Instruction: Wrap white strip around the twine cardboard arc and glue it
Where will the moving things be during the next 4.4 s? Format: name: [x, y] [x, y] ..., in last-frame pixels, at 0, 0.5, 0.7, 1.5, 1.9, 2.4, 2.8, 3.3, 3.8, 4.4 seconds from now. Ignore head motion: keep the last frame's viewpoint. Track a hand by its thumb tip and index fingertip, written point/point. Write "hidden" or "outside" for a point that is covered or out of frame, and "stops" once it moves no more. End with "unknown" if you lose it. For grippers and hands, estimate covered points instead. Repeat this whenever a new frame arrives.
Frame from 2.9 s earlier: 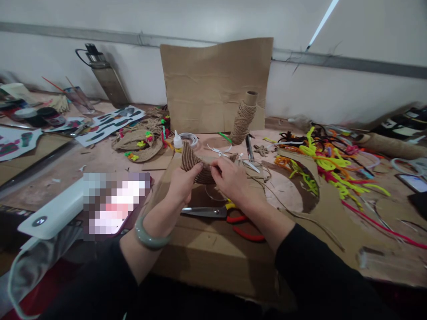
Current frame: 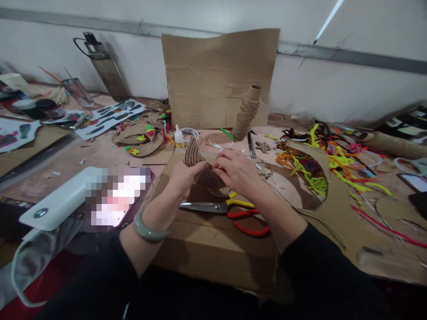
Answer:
twine-covered cardboard arc: [202, 172] [202, 173] [202, 173] [200, 165] [199, 166] [199, 167] [199, 163] [198, 163] [204, 165] [205, 166]
right hand: [213, 167]/[214, 169] [215, 168]/[214, 165] [215, 169]/[213, 168] [214, 163]/[206, 165] [216, 168]/[218, 174] [214, 170]/[223, 177] [214, 164]/[220, 172] [211, 169]/[216, 176] [212, 162]/[218, 169] [215, 156]/[219, 166]

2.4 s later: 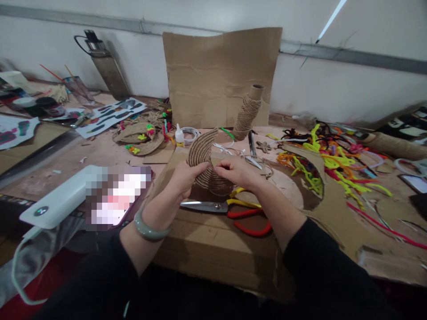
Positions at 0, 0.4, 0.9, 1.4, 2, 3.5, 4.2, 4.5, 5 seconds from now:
twine-covered cardboard arc: [199, 166] [200, 163] [198, 162] [205, 165] [206, 165] [198, 156] [195, 155] [195, 152] [192, 155]
left hand: [212, 164]/[209, 160] [213, 163]/[210, 158] [209, 160]/[206, 157] [216, 168]/[215, 163] [217, 169]/[216, 165] [211, 163]/[207, 159] [209, 162]/[205, 153] stops
right hand: [214, 169]/[223, 177] [215, 163]/[220, 172] [212, 169]/[217, 176] [213, 161]/[219, 168] [216, 156]/[220, 165] [211, 167]/[214, 173] [214, 159]/[212, 164] [228, 156]/[226, 162] [254, 216]/[235, 203]

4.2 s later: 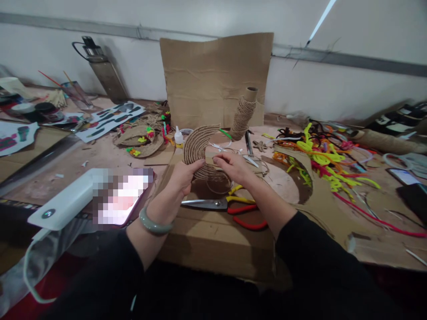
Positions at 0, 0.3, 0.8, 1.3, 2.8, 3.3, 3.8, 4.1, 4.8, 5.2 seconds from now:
large scissors with red and yellow handles: [226, 205] [226, 205] [225, 204] [273, 204] [258, 198] [260, 201] [263, 201] [262, 202] [250, 194] [249, 193]
right hand: [213, 159]/[211, 163] [226, 155]/[224, 161] [252, 212]/[234, 200] [284, 221]/[269, 201] [254, 207]/[249, 195] [266, 211]/[253, 207] [271, 214]/[257, 202] [268, 214]/[254, 203] [248, 203]/[242, 195] [247, 204]/[241, 194]

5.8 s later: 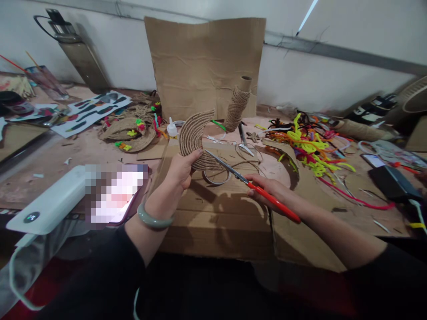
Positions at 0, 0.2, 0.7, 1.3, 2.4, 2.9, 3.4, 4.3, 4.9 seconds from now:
twine-covered cardboard arc: [191, 145] [189, 146] [176, 139] [191, 145] [202, 156] [204, 153] [206, 150] [213, 153] [212, 157]
large scissors with red and yellow handles: [246, 182] [246, 182] [236, 201] stops
left hand: [204, 151]/[200, 147] [202, 150]/[198, 146] [191, 142]/[185, 137] [207, 151]/[202, 145] [214, 156]/[210, 154] [212, 154]/[211, 154] [212, 154]/[210, 154] [191, 139]/[199, 141] [199, 143]/[199, 145]
right hand: [245, 192]/[240, 188] [245, 190]/[240, 185] [246, 213]/[238, 197] [209, 151]/[214, 160] [209, 151]/[214, 158] [212, 145]/[217, 156] [216, 140]/[220, 152] [224, 142]/[225, 137] [223, 146]/[219, 140]

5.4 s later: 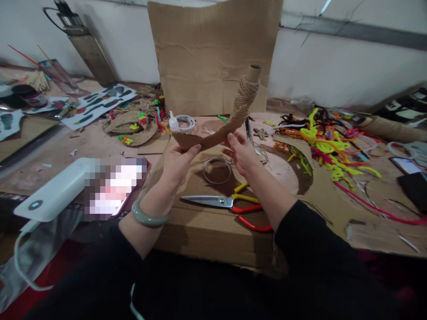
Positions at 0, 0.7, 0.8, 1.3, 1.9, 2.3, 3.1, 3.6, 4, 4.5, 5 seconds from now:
twine-covered cardboard arc: [210, 141] [204, 149] [203, 148] [202, 150] [202, 164] [200, 172] [200, 168] [195, 153] [204, 157] [205, 149] [204, 148]
left hand: [203, 146]/[199, 141] [211, 151]/[210, 147] [212, 154]/[211, 148] [212, 152]/[211, 150] [212, 154]/[212, 154] [211, 156]/[211, 156] [204, 147]/[206, 150] [195, 141]/[195, 140] [213, 153]/[213, 151] stops
right hand: [226, 133]/[226, 133] [213, 140]/[217, 149] [211, 142]/[216, 152] [213, 140]/[216, 152] [216, 139]/[219, 147] [215, 140]/[219, 149] [208, 155]/[213, 163] [218, 136]/[218, 150] [207, 144]/[215, 159] [217, 135]/[222, 151] [213, 140]/[221, 153]

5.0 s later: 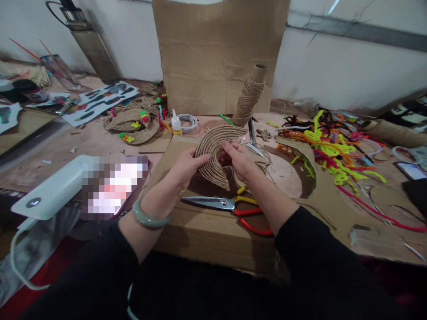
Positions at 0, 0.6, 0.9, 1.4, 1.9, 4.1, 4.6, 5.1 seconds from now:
twine-covered cardboard arc: [207, 148] [184, 136] [185, 140] [184, 140] [178, 139] [186, 141] [188, 142] [189, 143]
left hand: [216, 156]/[215, 154] [193, 139]/[187, 135] [196, 143]/[191, 134] [193, 138]/[188, 134] [189, 137]/[183, 133] [195, 140]/[192, 135] unknown
right hand: [216, 140]/[224, 154] [220, 144]/[221, 150] [221, 155]/[216, 157] [224, 159]/[219, 159] [226, 148]/[219, 144] unknown

